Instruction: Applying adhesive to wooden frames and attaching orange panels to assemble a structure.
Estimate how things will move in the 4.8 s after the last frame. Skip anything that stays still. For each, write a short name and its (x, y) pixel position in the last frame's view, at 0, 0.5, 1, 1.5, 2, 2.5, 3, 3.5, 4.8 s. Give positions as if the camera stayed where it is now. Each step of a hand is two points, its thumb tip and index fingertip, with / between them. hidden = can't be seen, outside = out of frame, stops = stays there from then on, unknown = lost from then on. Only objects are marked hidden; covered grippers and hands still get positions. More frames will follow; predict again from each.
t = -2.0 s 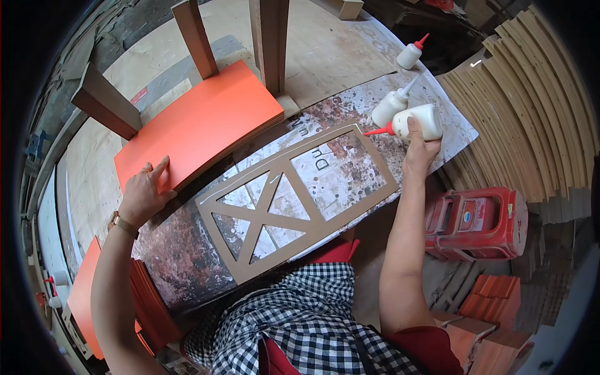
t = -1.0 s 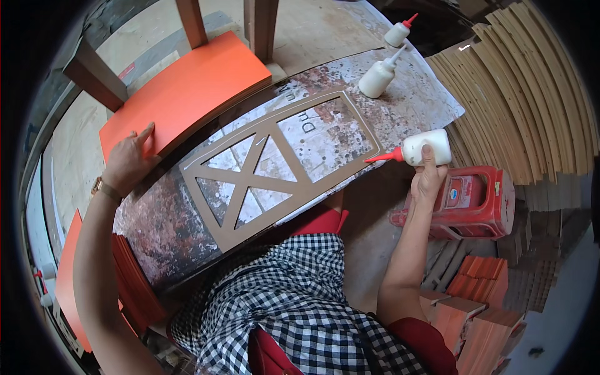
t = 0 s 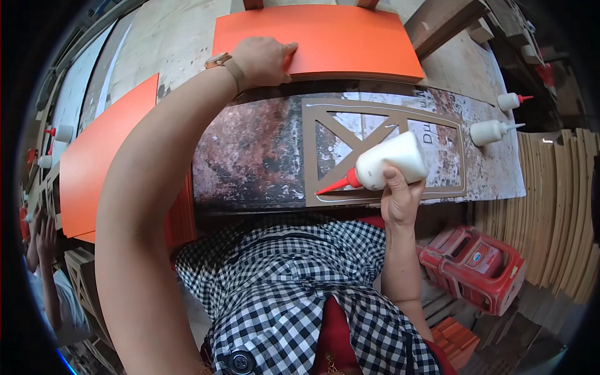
white glue bottle with red nozzle: (386, 163) (378, 92) (396, 88) (447, 149) (467, 167) (462, 116) (440, 110) (382, 147) (501, 174)
left hand: (284, 73)/(290, 46) (282, 72)/(283, 54) (283, 74)/(287, 49) (281, 75)/(288, 45) (276, 75)/(287, 46) (277, 76)/(287, 46) (279, 75)/(288, 45) (282, 74)/(288, 45) (428, 195)/(422, 187)
right hand: (385, 170)/(399, 150) (374, 94)/(386, 84) (392, 87)/(403, 82) (444, 152)/(455, 141) (467, 172)/(477, 158) (463, 114)/(466, 110) (439, 109)/(443, 104) (376, 154)/(385, 132) (493, 196)/(487, 188)

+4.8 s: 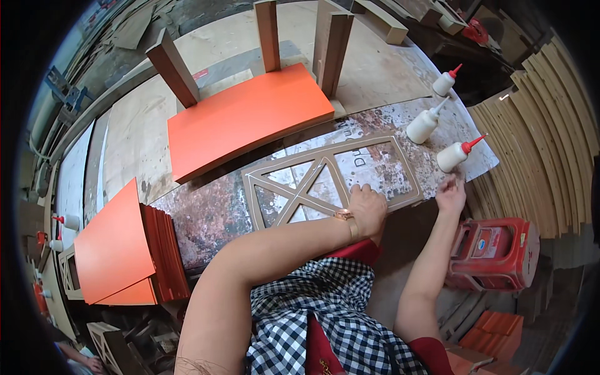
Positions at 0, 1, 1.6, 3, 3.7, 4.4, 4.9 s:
wooden frame with X brace: (328, 183) (184, 86) (230, 115) (250, 123) (243, 113) (245, 119) (248, 113)
orange panel: (112, 247) (112, 247) (112, 247) (112, 247) (112, 247) (112, 247) (127, 252)
left hand: (380, 211)/(373, 207) (55, 170)/(75, 137) (145, 130)/(146, 131) (191, 141)/(175, 139) (177, 149)/(181, 152) (182, 135)/(177, 126) (76, 265)/(74, 265)
right hand: (463, 180)/(453, 176) (256, 115)/(252, 99) (278, 96)/(272, 96) (289, 101)/(289, 94) (286, 98)/(289, 89) (326, 107)/(332, 108) (238, 208)/(235, 191)

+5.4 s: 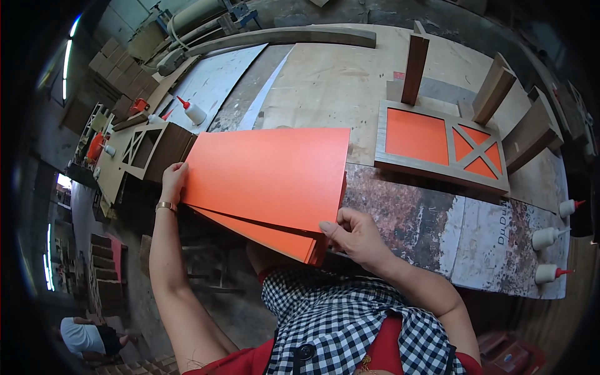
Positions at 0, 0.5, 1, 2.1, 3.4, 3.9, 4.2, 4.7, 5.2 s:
orange panel: (267, 176) (360, 123) (458, 144) (453, 145) (403, 146) stops
left hand: (187, 163)/(189, 167) (231, 126)/(236, 119) (354, 118)/(354, 110) (383, 132)/(381, 123) (166, 165)/(165, 160) (166, 163)/(158, 155) (172, 161)/(166, 157) (156, 157)/(153, 154) (154, 144)/(155, 144)
right hand: (326, 226)/(327, 230) (447, 181)/(435, 187) (505, 182)/(496, 187) (474, 167)/(485, 162) (448, 175)/(456, 159) (449, 183)/(458, 165) (450, 184)/(459, 165) (449, 184)/(458, 165) (354, 132)/(351, 108)

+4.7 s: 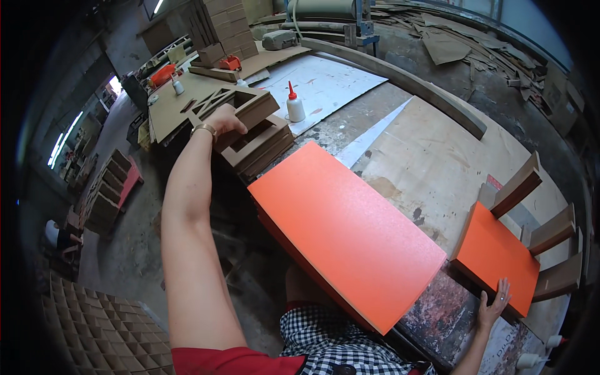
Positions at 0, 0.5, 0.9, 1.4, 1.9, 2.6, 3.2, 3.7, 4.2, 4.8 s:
stack of wooden X-brace frames: (234, 111) (261, 117) (305, 154) (292, 169) (321, 183) (391, 220) (509, 317) (470, 358) (478, 346) (468, 342)
left hand: (243, 132)/(239, 125) (268, 127)/(265, 126) (359, 218)/(347, 212) (374, 210)/(360, 165) (212, 171)/(238, 171) (198, 175)/(215, 166) (451, 351)/(468, 330) (465, 339)/(479, 320) (469, 319)/(460, 315) (468, 322)/(465, 295)
right hand: (486, 293)/(501, 281) (480, 247)/(484, 222) (379, 168)/(350, 176) (387, 202)/(374, 194) (415, 251)/(415, 232) (492, 368)/(514, 322) outside outside (516, 367)/(515, 363) (512, 359)/(514, 361)

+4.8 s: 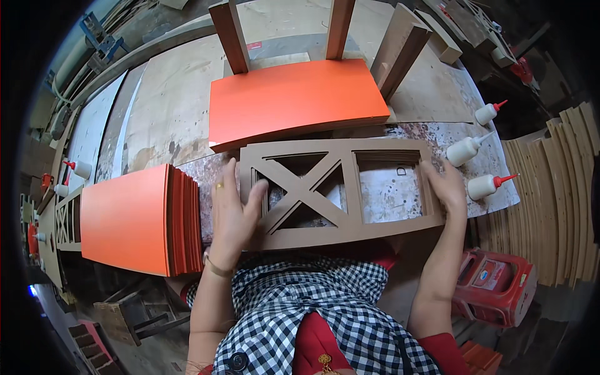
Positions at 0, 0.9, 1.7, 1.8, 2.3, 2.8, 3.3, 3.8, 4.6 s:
white glue bottle with red nozzle: (483, 187) (488, 185) (447, 134) (387, 114) (272, 107) (340, 108) (447, 132) (477, 148) (491, 214)
left hand: (266, 188)/(241, 168) (322, 243)/(329, 227) (322, 245)/(328, 228) (315, 246)/(318, 230) (296, 245)/(297, 230) (299, 246)/(300, 232) (294, 247)/(296, 232) (289, 246)/(293, 232) (286, 244)/(293, 229)
right hand: (431, 165)/(441, 163) (486, 193)/(475, 173) (458, 140)/(459, 129) (391, 121)/(407, 106) (270, 114)/(302, 90) (335, 109)/(362, 97) (442, 127)/(457, 128) (475, 141)/(485, 145) (491, 211)/(496, 208)

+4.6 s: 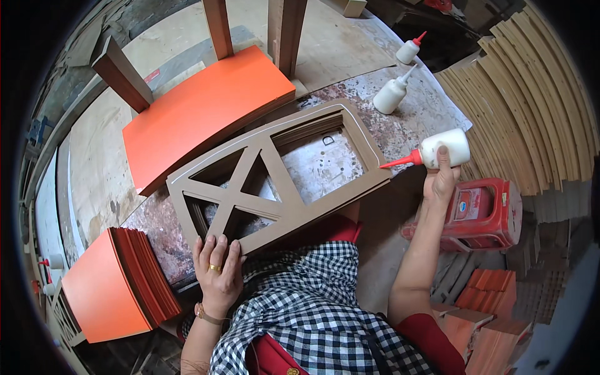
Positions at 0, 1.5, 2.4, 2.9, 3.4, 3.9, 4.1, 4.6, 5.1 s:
white glue bottle with red nozzle: (442, 150) (237, 197) (203, 111) (325, 139) (343, 110) (297, 88) (259, 121) (273, 156) (444, 194)
left hand: (239, 257)/(237, 242) (223, 268)/(206, 253) (224, 268)/(207, 254) (220, 270)/(205, 256) (217, 271)/(203, 256) (218, 270)/(203, 257) (220, 270)/(205, 256) (210, 278)/(186, 261) (319, 214)/(310, 204)
right hand: (440, 148)/(446, 141) (233, 208)/(242, 175) (190, 120)/(207, 95) (322, 152)/(332, 121) (338, 116)/(348, 96) (289, 89)/(298, 80) (250, 126)/(261, 109) (274, 155)/(272, 143) (459, 194)/(444, 180)

